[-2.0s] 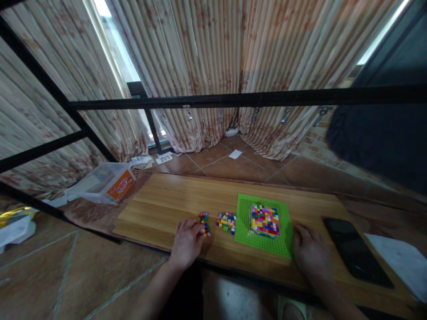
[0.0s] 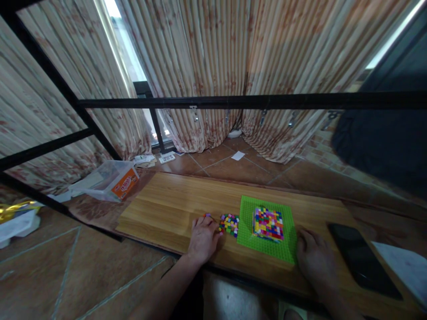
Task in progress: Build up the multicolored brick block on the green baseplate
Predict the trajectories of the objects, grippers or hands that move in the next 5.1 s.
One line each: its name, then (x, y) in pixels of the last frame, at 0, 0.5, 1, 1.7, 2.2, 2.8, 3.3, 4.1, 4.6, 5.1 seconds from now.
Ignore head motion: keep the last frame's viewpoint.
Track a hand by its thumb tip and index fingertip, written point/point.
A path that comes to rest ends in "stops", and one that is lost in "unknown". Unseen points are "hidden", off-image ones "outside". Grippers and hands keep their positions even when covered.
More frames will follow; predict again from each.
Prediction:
left hand: (221, 234)/(221, 231) (205, 231)/(206, 225) (207, 234)/(207, 226) (207, 225)/(211, 223) (213, 222)/(214, 221) (223, 219)/(224, 220) (224, 220)/(225, 221) (217, 214)/(222, 214) (224, 216)/(223, 220) (223, 217)/(224, 217)

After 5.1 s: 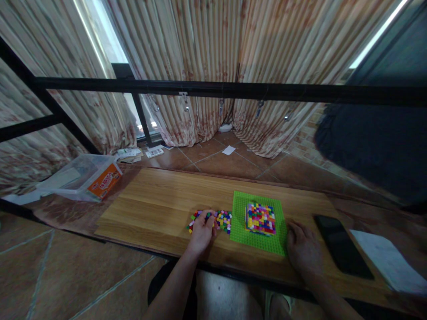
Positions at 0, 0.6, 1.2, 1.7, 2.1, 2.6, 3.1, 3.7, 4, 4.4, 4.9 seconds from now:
left hand: (216, 215)/(217, 214) (212, 212)/(216, 213) (213, 218)/(217, 214) (211, 217)/(216, 211) (217, 217)/(217, 209) (220, 215)/(218, 210) (217, 216)/(219, 213) (206, 217)/(209, 213) (206, 222)/(210, 220) (191, 220)/(195, 214) (206, 218)/(211, 211)

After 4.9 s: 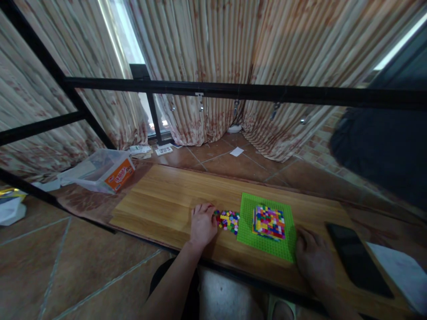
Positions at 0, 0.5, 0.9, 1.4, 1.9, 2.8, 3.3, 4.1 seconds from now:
left hand: (213, 217)/(219, 210) (217, 214)/(219, 216) (218, 208)/(221, 207) (220, 214)/(225, 216) (209, 207)/(214, 206) (215, 217)/(216, 212) (214, 219)/(214, 214) (214, 215)/(217, 215)

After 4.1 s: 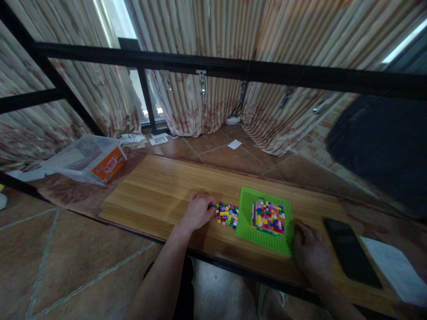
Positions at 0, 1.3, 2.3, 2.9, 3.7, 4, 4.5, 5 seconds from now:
left hand: (212, 209)/(215, 209) (215, 211)/(220, 206) (207, 208)/(212, 209) (212, 206)/(217, 206) (207, 203)/(218, 198) (188, 207)/(197, 197) (193, 228)/(198, 212) (210, 228)/(205, 206)

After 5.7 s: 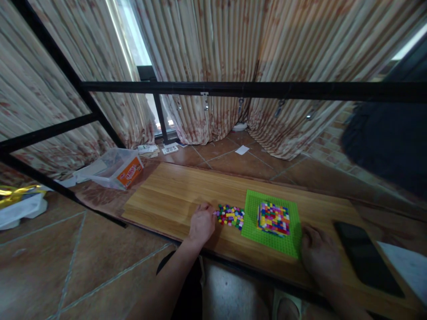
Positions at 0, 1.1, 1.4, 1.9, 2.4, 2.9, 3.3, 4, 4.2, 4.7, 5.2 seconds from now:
left hand: (215, 215)/(217, 216) (215, 208)/(220, 205) (203, 211)/(209, 205) (211, 211)/(215, 210) (213, 211)/(218, 212) (215, 212)/(222, 209) (218, 221)/(225, 217) (222, 213)/(226, 214) (223, 213)/(227, 214) (230, 213)/(237, 212) (208, 214)/(216, 205)

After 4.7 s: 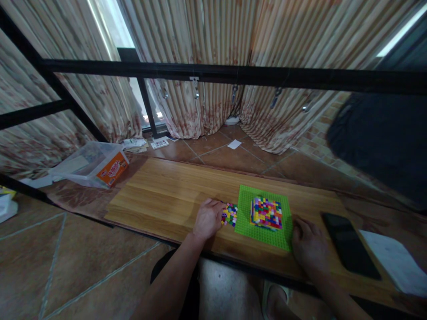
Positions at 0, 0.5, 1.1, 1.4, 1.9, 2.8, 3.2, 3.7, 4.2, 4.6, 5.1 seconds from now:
pile of loose multicolored bricks: (228, 214) (224, 213) (225, 212) (226, 212) (227, 213) (238, 207) stops
small toy brick: hidden hidden hidden hidden hidden hidden (251, 209) (283, 220) (266, 205) (272, 210) (272, 210)
left hand: (223, 210)/(230, 208) (200, 212)/(209, 202) (211, 216)/(216, 205) (211, 216)/(216, 204) (229, 224)/(222, 198) (223, 209)/(226, 209) (251, 213)/(251, 212) (287, 226)/(287, 223) (263, 209)/(266, 208) (270, 211)/(271, 211) (270, 211)/(272, 213)

